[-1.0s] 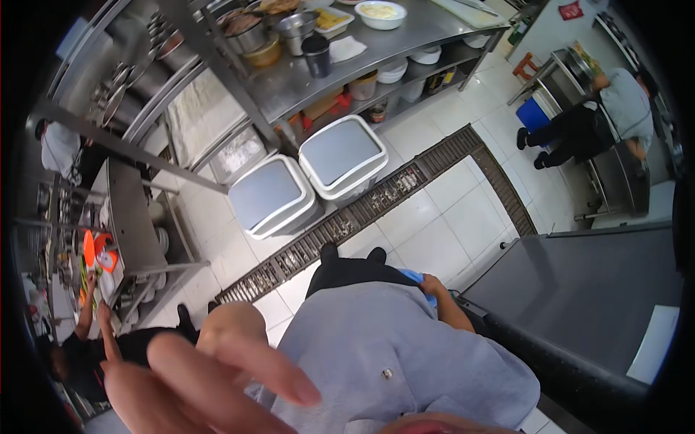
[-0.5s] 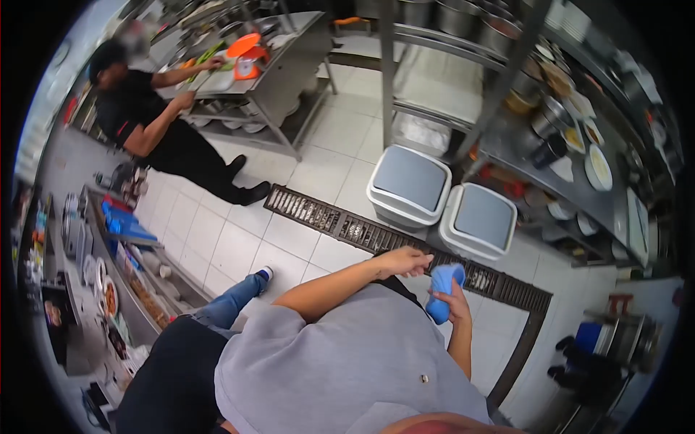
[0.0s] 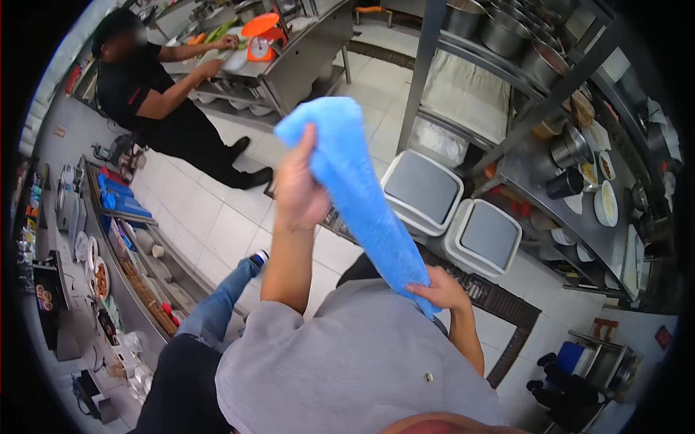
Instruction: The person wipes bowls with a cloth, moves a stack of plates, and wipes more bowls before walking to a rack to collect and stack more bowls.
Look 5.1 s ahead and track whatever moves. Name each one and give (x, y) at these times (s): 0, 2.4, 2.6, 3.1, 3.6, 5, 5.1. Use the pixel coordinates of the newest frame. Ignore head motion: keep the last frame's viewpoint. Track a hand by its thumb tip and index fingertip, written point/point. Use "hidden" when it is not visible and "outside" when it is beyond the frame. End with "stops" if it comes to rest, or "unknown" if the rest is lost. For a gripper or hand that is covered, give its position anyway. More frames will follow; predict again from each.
blue cloth: (358, 195) hidden hidden hidden (642, 341) (651, 295) (651, 295)

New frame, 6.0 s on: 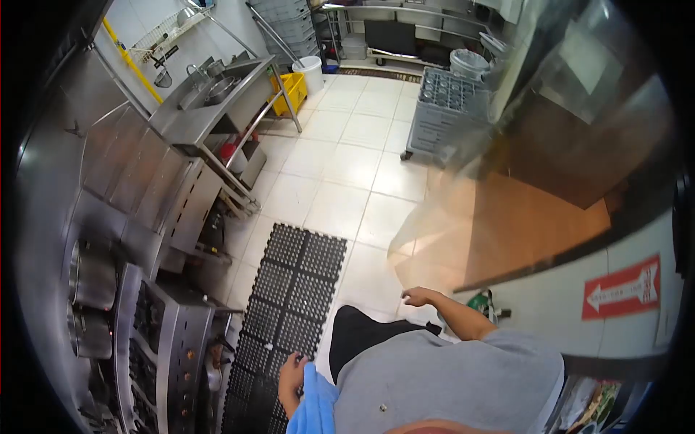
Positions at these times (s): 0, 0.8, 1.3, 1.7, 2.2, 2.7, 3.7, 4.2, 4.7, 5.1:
left hand: (307, 357)/(298, 355) (293, 134)/(289, 136) (313, 125)/(312, 128) (321, 52)/(320, 55) (337, 66)/(336, 69) (343, 33)/(343, 35) outside outside outside outside
right hand: (405, 304)/(402, 298) (400, 216)/(403, 223) (374, 82)/(377, 84) (395, 114)/(398, 117) (387, 48)/(389, 50) (393, 44)/(396, 47) (370, 22)/(369, 24) outside outside outside

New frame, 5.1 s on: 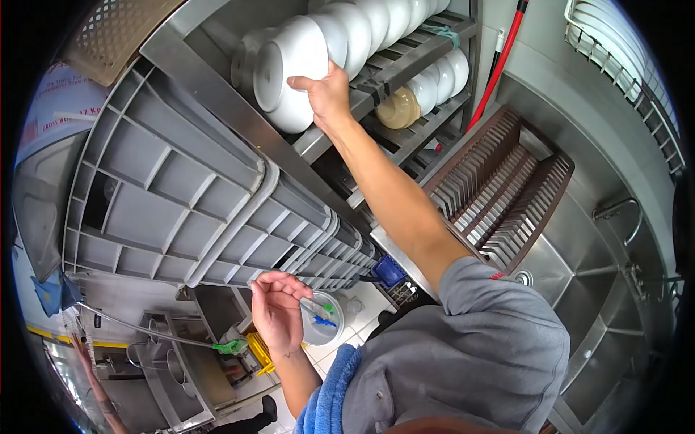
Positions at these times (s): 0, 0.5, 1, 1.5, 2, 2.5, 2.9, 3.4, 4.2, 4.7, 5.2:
white bowl: (290, 74) (342, 66) (400, 219) (375, 267) (300, 296) (296, 294) (309, 282) (272, 320) (250, 301) (295, 344) (296, 351)
white bowl: (333, 42) (333, 42) (333, 42) (333, 42) (300, 67) (297, 64) (375, 118) (296, 293) (285, 286) (300, 287) (299, 294)
white bowl: (357, 33) (357, 33) (357, 33) (357, 33) (357, 33) (357, 33) (357, 33) (357, 33) (357, 33) (322, 49) (324, 39)
left hand: (248, 285)/(281, 278) (293, 240)/(320, 238) (388, 208)/(416, 205) (345, 222)/(374, 203) (265, 259)/(285, 239) (266, 262)/(284, 243) (298, 244)/(318, 226) (281, 256)/(300, 239) (272, 251)/(290, 235) (272, 261)/(291, 246) (275, 263)/(295, 248)
right hand: (289, 82)/(298, 59) (369, 55)/(380, 35) (457, 270)/(457, 260) (421, 323)/(423, 315) (308, 63)/(348, 52) (324, 30)/(331, 35) (402, 142)/(444, 84) (377, 303)/(382, 309) (374, 310)/(366, 309) (340, 42)/(373, 30) (327, 22)/(360, 8)

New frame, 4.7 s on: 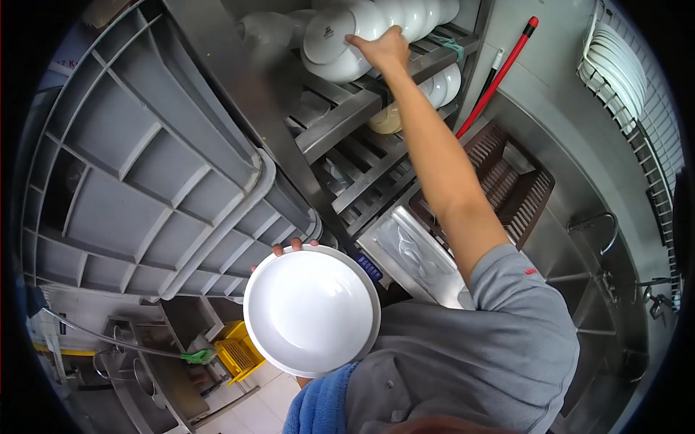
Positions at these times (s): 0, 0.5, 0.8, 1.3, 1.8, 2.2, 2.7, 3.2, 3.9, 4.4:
white bowl: (305, 367) (308, 374) (317, 369) (275, 329) hidden hidden hidden hidden hidden hidden
white bowl: (315, 305) (317, 314) (318, 309) (279, 337) hidden hidden hidden hidden hidden hidden
white bowl: (339, 41) (345, 30) (403, 34) (346, 291) (334, 312) (325, 307) hidden hidden hidden hidden
white bowl: (389, 16) (389, 16) (389, 16) (389, 16) (389, 16) (389, 16) (389, 16) (361, 27) (418, 47) (358, 293)
right hand: (356, 38)/(391, 31) (350, 14)/(386, 6) (387, 27)/(419, 8) (418, 302)/(436, 300) (396, 329)/(398, 333) (401, 321)/(383, 331) (379, 48)/(401, 38) (366, 19)/(401, 25) (422, 69)/(454, 42) (440, 299)/(450, 305)

